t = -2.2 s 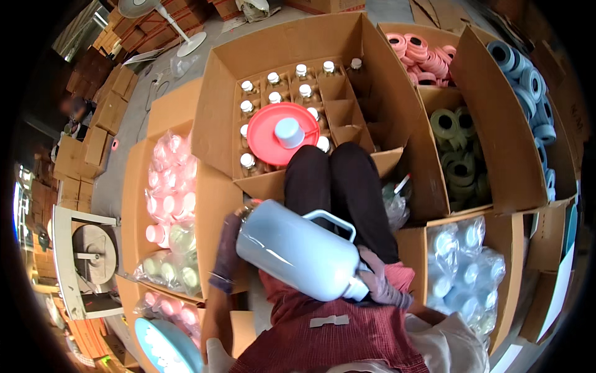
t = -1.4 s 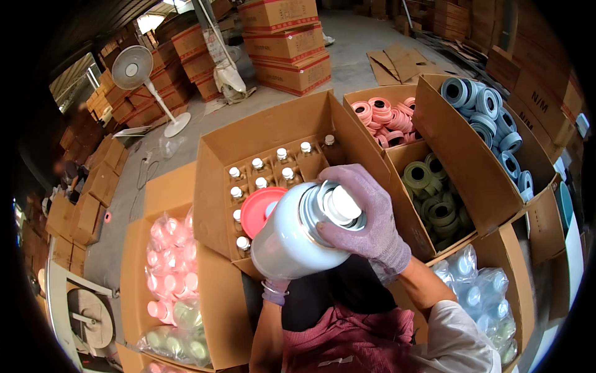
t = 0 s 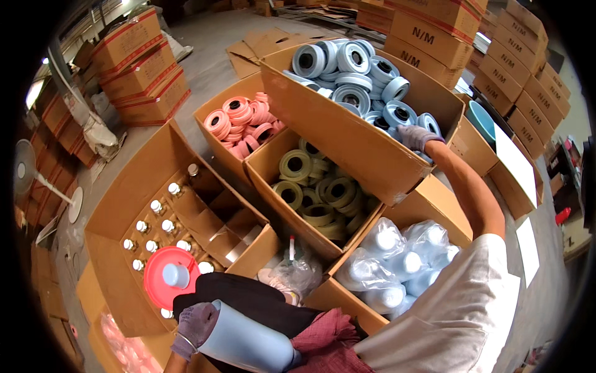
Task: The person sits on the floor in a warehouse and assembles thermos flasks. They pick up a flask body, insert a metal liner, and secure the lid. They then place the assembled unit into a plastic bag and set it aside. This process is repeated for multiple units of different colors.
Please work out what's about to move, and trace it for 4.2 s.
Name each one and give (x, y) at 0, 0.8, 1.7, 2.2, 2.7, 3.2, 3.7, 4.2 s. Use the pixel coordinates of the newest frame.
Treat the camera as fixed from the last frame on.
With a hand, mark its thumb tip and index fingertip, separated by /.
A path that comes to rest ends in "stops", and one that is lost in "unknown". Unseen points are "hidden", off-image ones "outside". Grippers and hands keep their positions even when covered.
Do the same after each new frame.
blue thermos flask body: (247, 343) (226, 365) (220, 361) (234, 365) (287, 349) (284, 360) (271, 355) (267, 366)
blue flask base ring: (410, 136) (144, 263) (197, 323) (214, 322) (298, 311) (320, 319) (320, 319) (300, 329)
left hand: (217, 312)/(214, 314) (156, 286)/(142, 261) (203, 345)/(188, 317) (194, 327)/(201, 315) (263, 336)/(271, 329) (255, 358)/(251, 349) (251, 350)/(249, 342) (241, 346)/(239, 338)
right hand: (398, 146)/(399, 133) (173, 277)/(146, 257) (196, 278)/(191, 282) (210, 305)/(205, 309) (282, 309)/(261, 292) (305, 311)/(286, 295) (313, 305)/(289, 284) (306, 334)/(267, 299)

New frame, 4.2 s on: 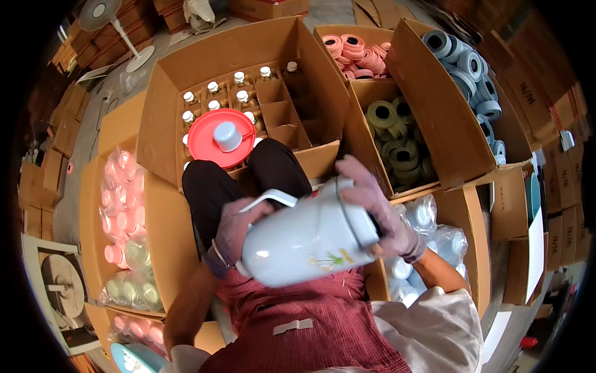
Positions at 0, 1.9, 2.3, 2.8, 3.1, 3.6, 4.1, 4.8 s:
blue thermos flask body: (300, 241) (176, 121) (168, 103) (188, 98) (187, 98) (163, 111) (197, 203) (205, 215)
blue flask base ring: (359, 216) hidden hidden hidden hidden hidden (224, 178) (232, 199)
blue cup lid: (227, 136) hidden hidden (229, 131) (231, 128) (221, 50) hidden hidden
red T-handle wrench: (248, 134) hidden hidden hidden hidden hidden (254, 164) (247, 177)
left hand: (267, 218)/(271, 209) (171, 150)/(168, 132) (193, 134)/(178, 121) (205, 130)/(194, 119) (205, 131)/(196, 120) (132, 150)/(133, 141) (171, 180)/(183, 180) (200, 177)/(210, 178)
right hand: (362, 223)/(347, 172) (247, 90)/(252, 71) (238, 144)/(224, 130) (233, 126)/(241, 119) (254, 123)/(233, 139) (237, 141)/(240, 135) (250, 177)/(245, 173) (247, 189)/(234, 183)

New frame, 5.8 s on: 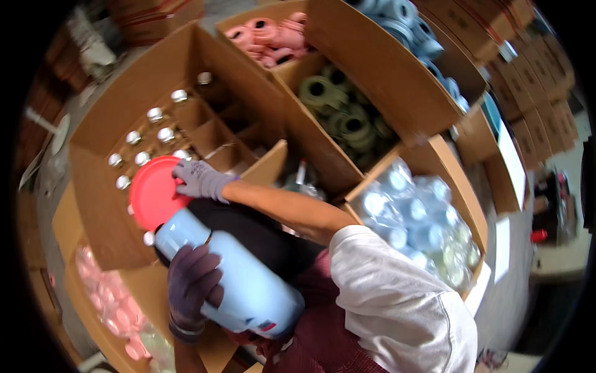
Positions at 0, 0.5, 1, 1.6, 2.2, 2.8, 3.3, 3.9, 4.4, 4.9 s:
blue thermos flask body: (244, 287) (254, 285) (268, 287) (256, 283) (256, 283) (264, 288) (264, 298) outside (129, 329) (155, 337)
blue cup lid: (182, 233) (189, 233) (213, 236) (203, 237) (203, 237) (211, 236) (197, 262) outside (113, 333) (148, 340)
red T-handle wrench: (177, 179) (189, 176) stops
clear plastic bag: hidden (429, 219) (402, 193) (282, 138) (165, 125) (203, 222) (243, 264) outside (124, 335) (155, 337)
left hand: (223, 287)/(209, 275) (149, 264)/(144, 243) (187, 193)/(198, 182) (208, 181)/(202, 141) (184, 160)/(172, 150) (226, 303)/(227, 292) (238, 298)/(217, 285) (157, 371)/(153, 370) (143, 327)/(142, 330) (148, 335)/(153, 336)
right hand: (183, 189)/(184, 178) (413, 227)/(423, 222) (370, 167)/(381, 156) (287, 45)/(257, 62) (161, 172)/(157, 113) (276, 210)/(280, 209) (337, 287)/(331, 283) (171, 336)/(164, 336) (167, 317)/(155, 317) (198, 306)/(189, 303)

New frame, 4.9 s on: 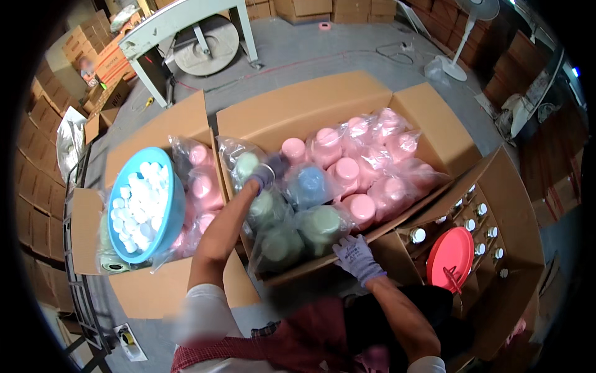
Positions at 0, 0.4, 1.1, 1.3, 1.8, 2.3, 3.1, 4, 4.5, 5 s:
red T-handle wrench: (453, 278) (453, 278) (453, 278) (453, 278) (453, 278) (467, 321) (456, 320) stops
red round tray: (451, 259) (451, 259) (451, 259) (451, 259) (437, 252) (481, 307) (467, 310) stops
pink thermos flask body: (293, 157) (279, 167) (491, 301) (422, 319) (414, 356) (410, 351) (378, 333) (342, 333) (425, 338) (470, 320)
pink cup lid: (293, 148) (278, 156) outside (506, 354) (481, 285) (498, 315) (472, 304) stops
silver flask liner with white stopper: hidden hidden hidden hidden (460, 301) (460, 301) (464, 285) (474, 349) outside hidden
left hand: (289, 165)/(284, 168) (278, 181)/(275, 184) (432, 339)/(443, 327) (376, 338)/(385, 333) (439, 331)/(425, 342) (442, 344)/(447, 342) (463, 250)/(455, 250) (345, 315)/(366, 299) outside (465, 372)/(502, 335)
right hand: (335, 259)/(336, 248) (347, 285)/(350, 268) outside (478, 344)/(506, 344) (455, 268)/(457, 268) (460, 330)/(457, 328) (452, 282)/(464, 274) outside outside/(490, 367) (495, 368)/(526, 353)

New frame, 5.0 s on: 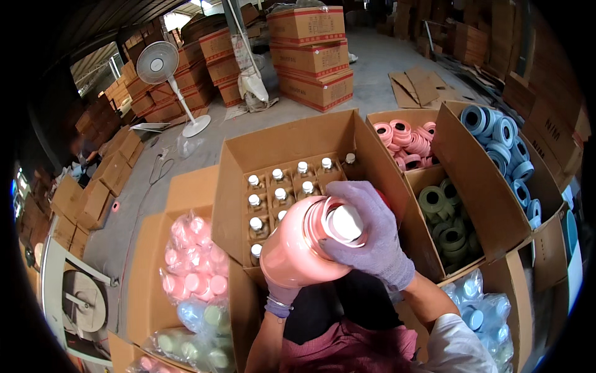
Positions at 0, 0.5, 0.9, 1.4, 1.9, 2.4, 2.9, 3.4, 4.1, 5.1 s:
pink thermos flask body: (303, 244) (299, 246) (313, 271) (346, 286) (355, 293) hidden hidden hidden hidden (334, 294)
silver flask liner with white stopper: (344, 223) (320, 211) (351, 261) hidden hidden hidden hidden hidden hidden (329, 275)
pink flask base ring: hidden hidden hidden (390, 132) (390, 132) (395, 138) (345, 113) (300, 176) stops
pink flask base ring: hidden hidden hidden (406, 128) (406, 128) (406, 128) (406, 128) (402, 125) (403, 128) (278, 182)
small stack of pink base rings: hidden hidden hidden hidden hidden hidden hidden hidden (391, 155) (291, 179)
left hand: (340, 270)/(308, 221) (318, 269)/(301, 232) (325, 250)/(315, 220) (327, 271)/(337, 252) (351, 252)/(347, 252) (321, 261)/(319, 257) (312, 280)/(310, 274) (320, 266)/(318, 260) (325, 258)/(321, 257) (346, 258)/(337, 260)
right hand: (325, 244)/(334, 190) (305, 230)/(305, 192) (336, 280)/(332, 235) (375, 292)/(377, 283) (396, 138)/(395, 137) (394, 142)/(397, 150) (372, 105)/(363, 109) (394, 129)/(392, 115) (397, 149)/(394, 144) (290, 187)/(289, 169)

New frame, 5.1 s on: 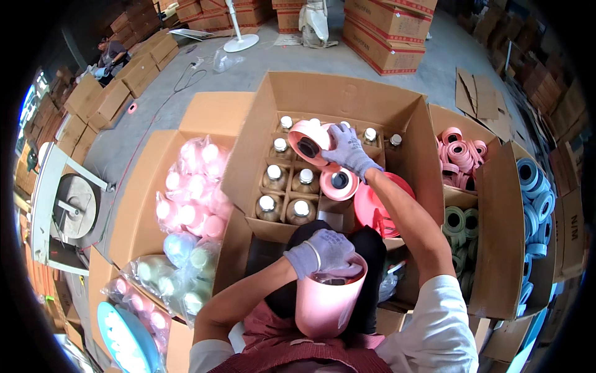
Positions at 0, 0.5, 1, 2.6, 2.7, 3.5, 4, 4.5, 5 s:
pink thermos flask body: (329, 298) (314, 312) (314, 312) (330, 336) (329, 335) (334, 321) (341, 322) (344, 342) (331, 341)
silver flask liner with white stopper: (331, 278) (317, 285) (317, 285) hidden hidden hidden hidden hidden hidden
pink flask base ring: (310, 143) (300, 192) (334, 208) (381, 304) (380, 301) (387, 293) (374, 295) (390, 332) (373, 347)
small stack of pink base rings: (321, 135) (296, 145) stops
left hand: (354, 261)/(343, 256) (287, 197)/(292, 174) (328, 238)/(322, 195) (300, 315)/(307, 310) (298, 318)/(305, 312) (310, 301)/(319, 303) (317, 321)/(325, 307) (309, 314)/(315, 310) (320, 302)/(321, 302)
right hand: (321, 153)/(327, 131) (327, 214)/(310, 189) (332, 206)/(326, 202) (384, 318)/(387, 289) (383, 315)/(386, 287) outside outside (387, 336)/(393, 300) (367, 354)/(376, 330)

